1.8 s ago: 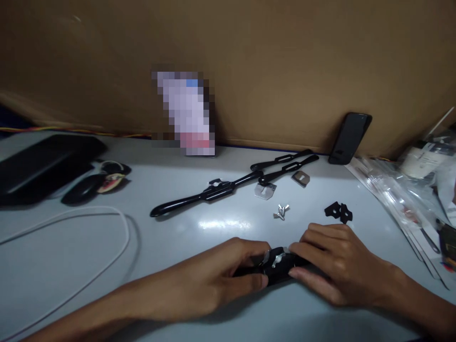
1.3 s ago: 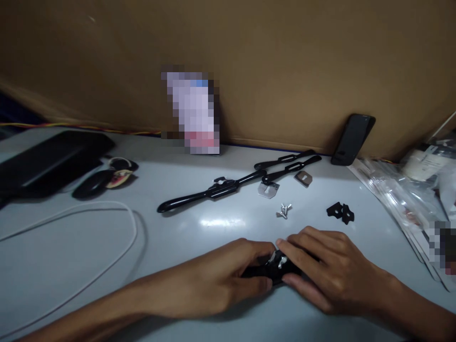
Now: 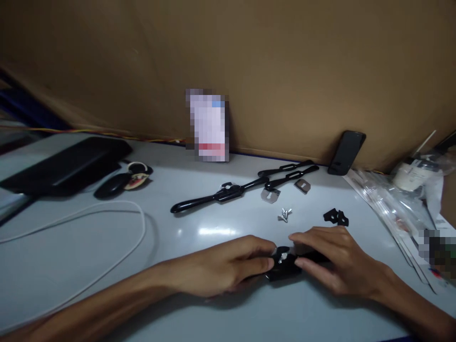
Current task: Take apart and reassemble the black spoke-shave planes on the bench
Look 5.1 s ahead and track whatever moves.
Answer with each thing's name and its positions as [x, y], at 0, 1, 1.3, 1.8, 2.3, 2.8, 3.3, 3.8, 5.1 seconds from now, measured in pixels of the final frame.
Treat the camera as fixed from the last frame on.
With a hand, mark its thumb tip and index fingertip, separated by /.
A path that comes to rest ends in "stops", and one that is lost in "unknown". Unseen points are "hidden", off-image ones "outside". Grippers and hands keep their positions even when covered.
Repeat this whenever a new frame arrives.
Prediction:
black spokeshave with blade and cap: [284, 264] [282, 269] [282, 269] [282, 270] [278, 262] [233, 171] [235, 170] [241, 175] [241, 188]
left hand: [284, 265]/[270, 275] [288, 260]/[261, 284] [290, 257]/[256, 282] [291, 260]/[257, 281] [285, 258]/[258, 277] [238, 178]/[230, 183] [228, 175]/[225, 176] [235, 175]/[234, 175] [259, 203]/[271, 185]
right hand: [295, 260]/[287, 244] [289, 277]/[303, 269] [292, 272]/[303, 272] [293, 273]/[302, 271] [297, 266]/[302, 256] [347, 182]/[339, 182] [330, 223]/[325, 212] [320, 212]/[316, 206] unknown

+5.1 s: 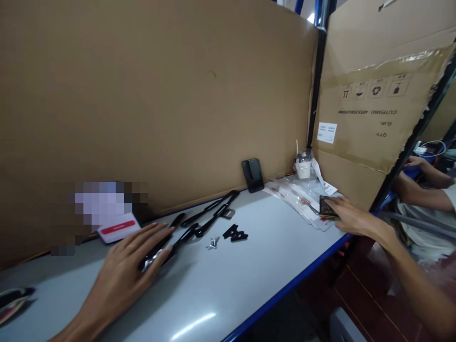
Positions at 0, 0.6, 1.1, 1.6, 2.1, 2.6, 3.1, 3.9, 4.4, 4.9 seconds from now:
black spokeshave with blade and cap: [158, 247] [142, 248] stops
black and yellow snack packet: hidden [256, 222] [223, 245] [216, 255] [225, 252] [232, 246] [237, 244] [237, 227] [243, 229] [267, 235]
left hand: [168, 249]/[179, 229] [220, 223]/[243, 227] [204, 223]/[205, 234] unknown

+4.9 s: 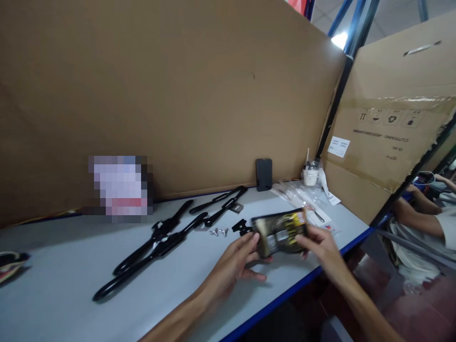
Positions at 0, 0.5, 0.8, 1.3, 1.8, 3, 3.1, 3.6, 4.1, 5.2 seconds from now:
black spokeshave body: [229, 204] [229, 204] [229, 204] [229, 204] [236, 208] [194, 220] [194, 219] [188, 222] [183, 225] hidden
slotted steel blade: [237, 207] [237, 207] [237, 207] hidden hidden [235, 209] [235, 208] [231, 206] [244, 211] [247, 213]
black and yellow snack packet: [280, 234] [331, 212] stops
left hand: [264, 234]/[265, 235] [263, 240]/[260, 249] [205, 216]/[208, 210] [185, 220]/[187, 208] [228, 218]/[224, 214] [191, 213]/[202, 225] [190, 215]/[203, 227] [184, 217]/[202, 228] [178, 219]/[196, 231] unknown
right hand: [298, 233]/[295, 238] [345, 217]/[335, 207] [284, 206]/[273, 203] [232, 224]/[228, 222] [255, 195]/[252, 200] [243, 214]/[237, 217] [242, 215]/[236, 220] [233, 226]/[224, 214] [248, 209]/[240, 206] [248, 218]/[245, 212]

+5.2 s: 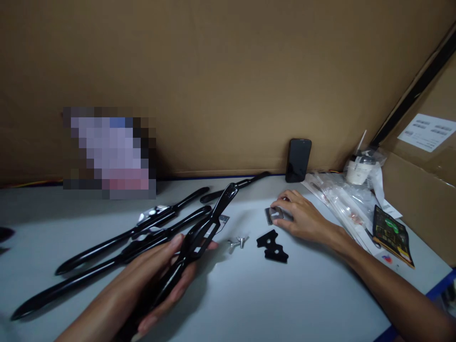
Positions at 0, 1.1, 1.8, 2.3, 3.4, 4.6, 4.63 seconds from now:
black spokeshave body: hidden [207, 228] [213, 231] [224, 246] [251, 271] [242, 272] [242, 272]
slotted steel blade: [274, 215] [277, 213] [269, 235] [249, 269] [250, 246] [252, 272] [252, 272]
right hand: [274, 221]/[271, 211] [276, 221]/[276, 214] [263, 229]/[270, 221] [242, 262]/[257, 252] [258, 240]/[243, 238] [250, 248]/[234, 260] [250, 249]/[234, 261]

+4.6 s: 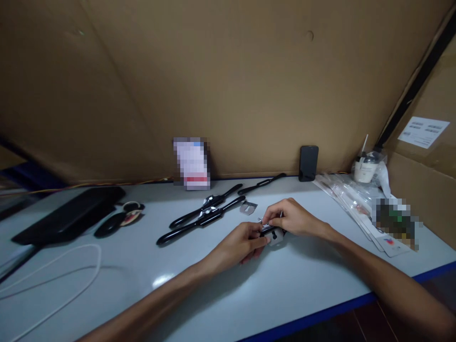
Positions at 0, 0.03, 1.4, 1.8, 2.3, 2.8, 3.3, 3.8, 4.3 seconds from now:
black spokeshave body: [268, 233] [268, 233] [259, 216] [258, 215] [260, 216] [259, 218] stops
slotted steel blade: [274, 237] [274, 237] [262, 220] [256, 221] hidden hidden hidden hidden hidden
black cap plate: hidden hidden [284, 228] [266, 220] [264, 216] [262, 220] stops
left hand: [276, 238]/[267, 244] [276, 239]/[266, 245] [267, 224]/[253, 232] [266, 222]/[256, 229] [268, 222]/[256, 227] [266, 220]/[258, 231] [266, 220]/[259, 237] [263, 220]/[255, 234] [263, 222]/[256, 231]
right hand: [272, 223]/[262, 228] [272, 223]/[262, 229] [280, 229]/[289, 233] [267, 218]/[274, 232] [263, 218]/[275, 236] [261, 223]/[273, 233] [261, 222]/[272, 234] [261, 230]/[268, 223] [262, 230]/[269, 225]

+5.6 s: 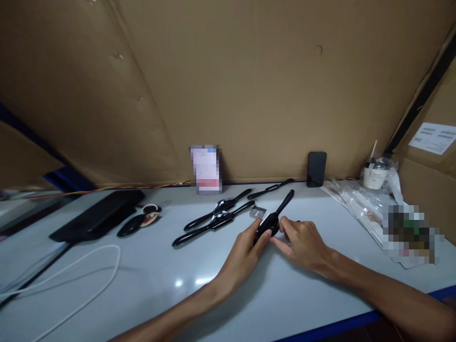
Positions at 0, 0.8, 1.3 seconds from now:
silver thumb screw: hidden [284, 222] [272, 220]
right hand: [271, 238]/[278, 233] [283, 221]/[281, 221] [276, 219]/[273, 224]

